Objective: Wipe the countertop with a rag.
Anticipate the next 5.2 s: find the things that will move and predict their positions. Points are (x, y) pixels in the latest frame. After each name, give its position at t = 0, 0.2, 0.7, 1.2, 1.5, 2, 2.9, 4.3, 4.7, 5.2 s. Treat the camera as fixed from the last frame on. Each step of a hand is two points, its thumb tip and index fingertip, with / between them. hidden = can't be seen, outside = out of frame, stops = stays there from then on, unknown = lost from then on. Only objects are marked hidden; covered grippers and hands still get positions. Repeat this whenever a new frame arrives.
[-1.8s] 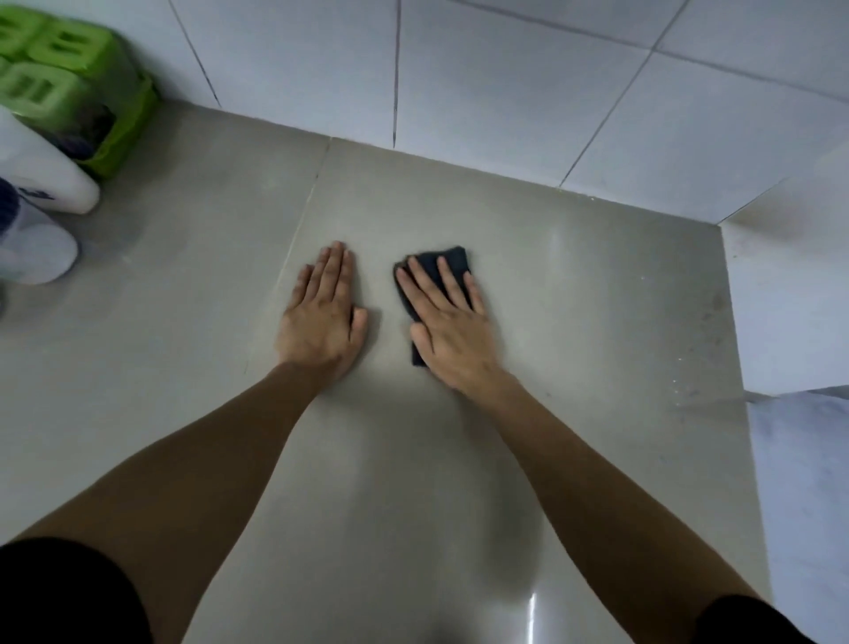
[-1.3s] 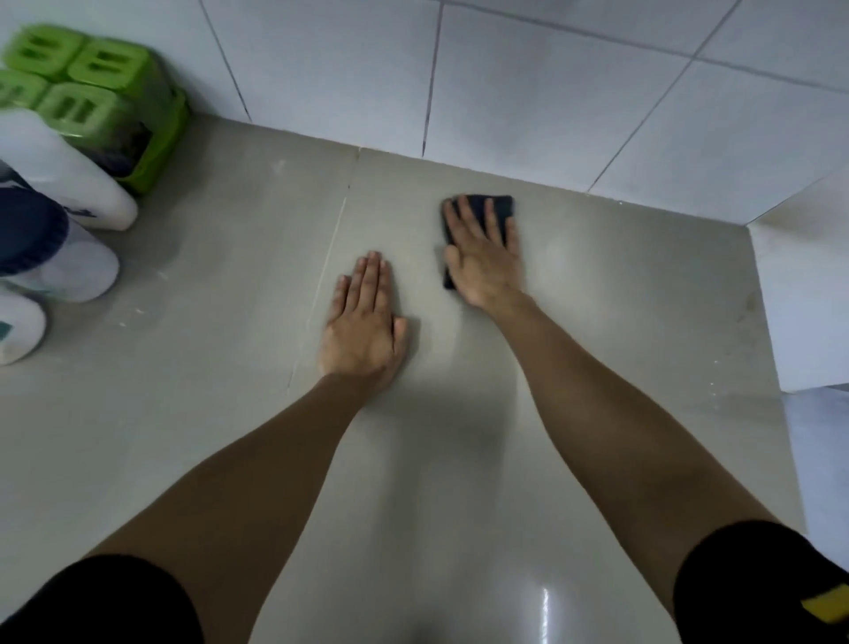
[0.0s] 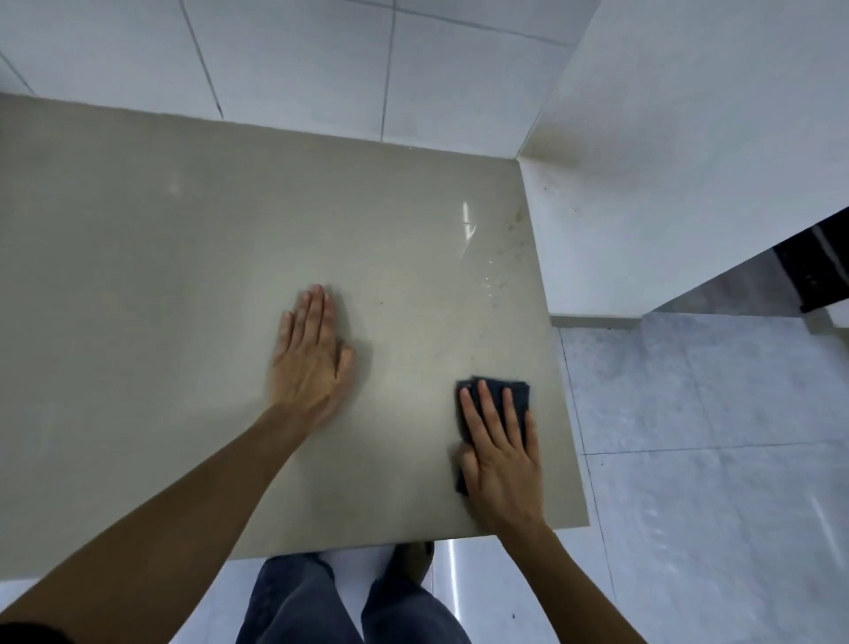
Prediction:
dark blue rag: (492, 425) (547, 376) (403, 282) (545, 346) (516, 263) (497, 343) (498, 280) (408, 168) (392, 148) (510, 172)
left hand: (345, 346)/(323, 297) (357, 350)/(334, 302) (359, 351)/(336, 301) (356, 353)/(337, 302) (354, 353)/(335, 302) (349, 313)/(332, 269) (343, 271)/(330, 231) stops
right hand: (475, 445)/(474, 389) (514, 380)/(519, 336) (355, 296)/(351, 257) (504, 353)/(504, 309) (485, 267)/(495, 235) (470, 366)/(466, 320) (476, 317)/(474, 275) (387, 201)/(375, 170) (365, 166)/(361, 141) (496, 184)/(505, 163)

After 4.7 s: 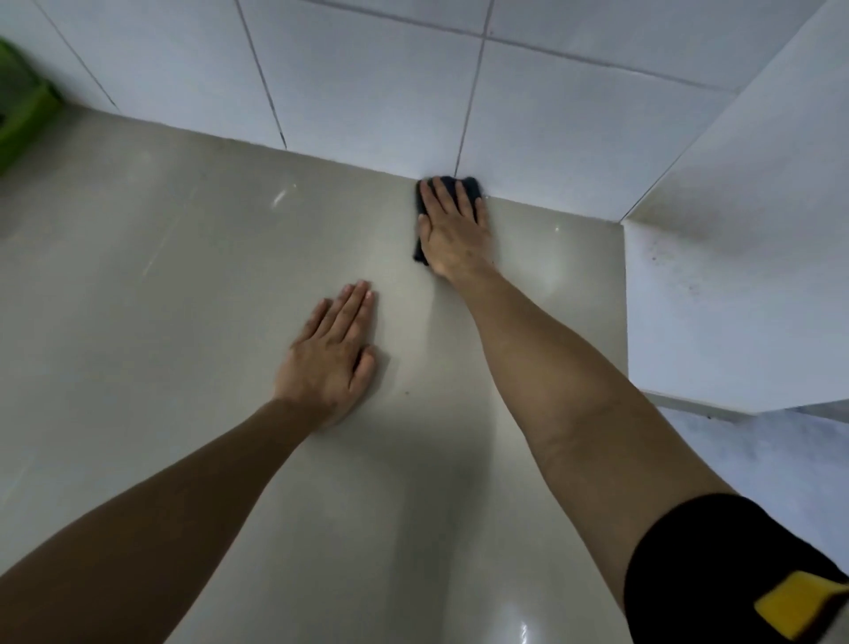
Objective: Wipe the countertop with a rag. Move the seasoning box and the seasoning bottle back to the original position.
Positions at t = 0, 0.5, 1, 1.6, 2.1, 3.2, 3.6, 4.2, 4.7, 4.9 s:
dark blue rag: (448, 214) (608, 258) (621, 417) outside outside outside hidden hidden hidden hidden
green seasoning box set: (23, 104) (23, 104) (23, 104) (23, 104) (23, 104) (23, 104) (23, 104) (10, 108) (8, 99) (50, 111)
left hand: (372, 345)/(367, 290) (370, 347)/(367, 294) (374, 384)/(370, 320) outside/(351, 553) outside/(354, 567) outside outside outside outside outside
right hand: (426, 215)/(429, 185) (588, 254)/(605, 228) (580, 379)/(608, 346) (549, 636)/(565, 567) outside/(562, 593) (21, 306)/(62, 275) outside outside outside (1, 99)/(49, 126)

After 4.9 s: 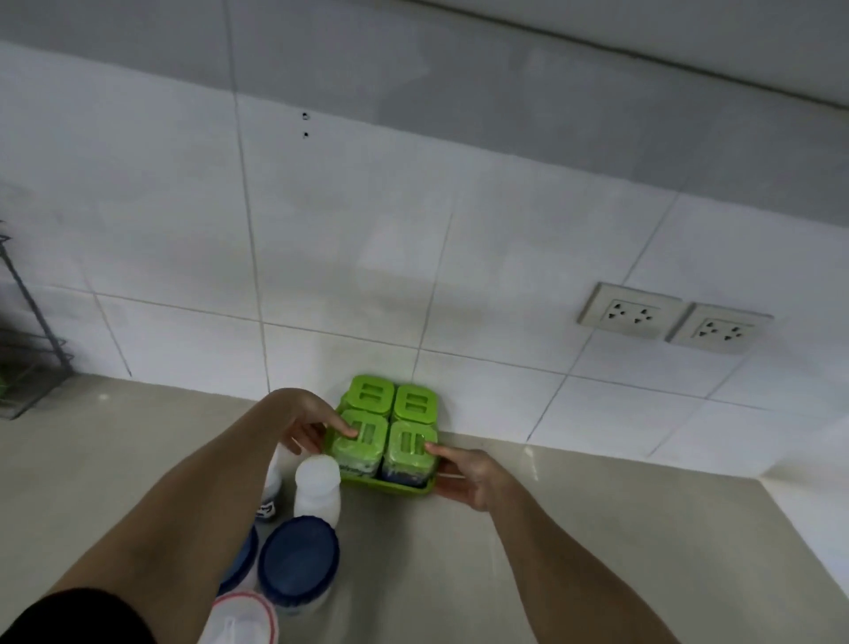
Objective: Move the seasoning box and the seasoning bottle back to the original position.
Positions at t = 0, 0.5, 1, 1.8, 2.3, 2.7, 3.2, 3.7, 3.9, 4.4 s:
green seasoning box set: (385, 436) (412, 451) (382, 466) (420, 447) stops
clear bottle of dark seasoning: (269, 489) (269, 489) (269, 489) (277, 484) (424, 533) (513, 458) (488, 428) stops
white salt bottle: (317, 490) (317, 490) (317, 490) (338, 492) (504, 530) (568, 467) (520, 430) (516, 431) (517, 434) (519, 422)
left hand: (362, 437)/(339, 434) (387, 463)/(368, 454) (355, 459)/(331, 453) (286, 481)/(288, 433) (435, 525)/(437, 481) (525, 451)/(519, 414) (499, 420)/(497, 385) (495, 423)/(492, 394) (489, 429)/(490, 392) (269, 513)/(283, 465)
right hand: (424, 451)/(427, 459) (450, 464)/(452, 473) (427, 467)/(450, 441) (334, 499)/(338, 447) (512, 526)/(505, 482) (585, 468)/(566, 427) (535, 430)/(528, 396) (533, 430)/(528, 401) (538, 429)/(533, 405) (396, 538)/(389, 499)

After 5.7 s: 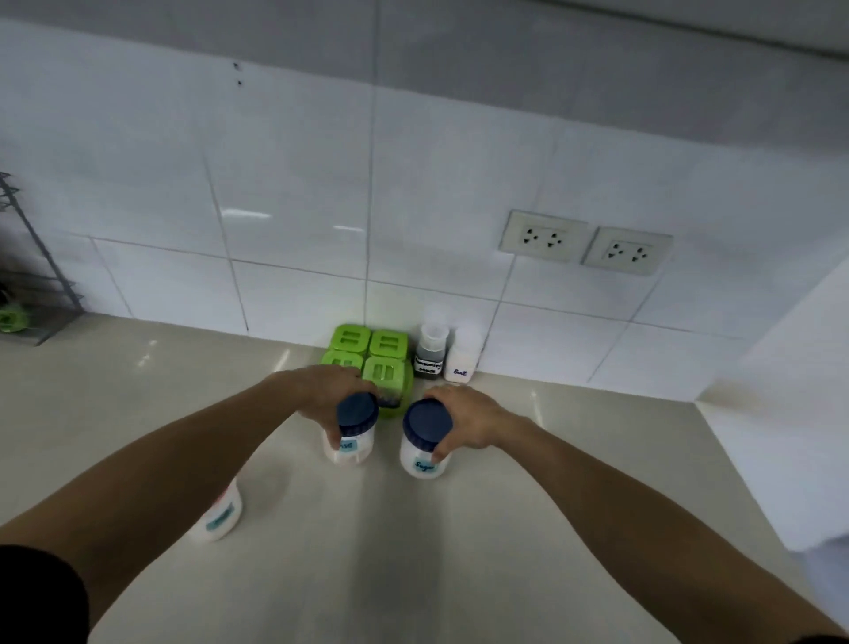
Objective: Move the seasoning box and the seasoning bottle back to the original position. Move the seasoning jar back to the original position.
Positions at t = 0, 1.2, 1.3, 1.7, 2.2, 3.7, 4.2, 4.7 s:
jar with blue lid: (352, 428) (500, 375) stops
jar with blue lid: (427, 437) (538, 382) (537, 381) stops
clear jar with red-rimmed lid: (216, 511) (216, 511) (216, 511) (216, 511) (216, 511) (256, 475) (520, 439) (585, 407)
left hand: (337, 450)/(376, 399) (500, 383)/(509, 352) (500, 381)/(508, 351) (502, 379)/(510, 350) (494, 404)/(489, 382) (212, 567)/(186, 521) (423, 485)/(404, 446) (485, 454)/(463, 420)
right hand: (431, 460)/(424, 400) (550, 397)/(541, 356) (549, 394)/(542, 356) (547, 388)/(543, 355) (530, 403)/(527, 375) (233, 507)/(279, 432) (499, 451)/(535, 412) (569, 413)/(600, 385)

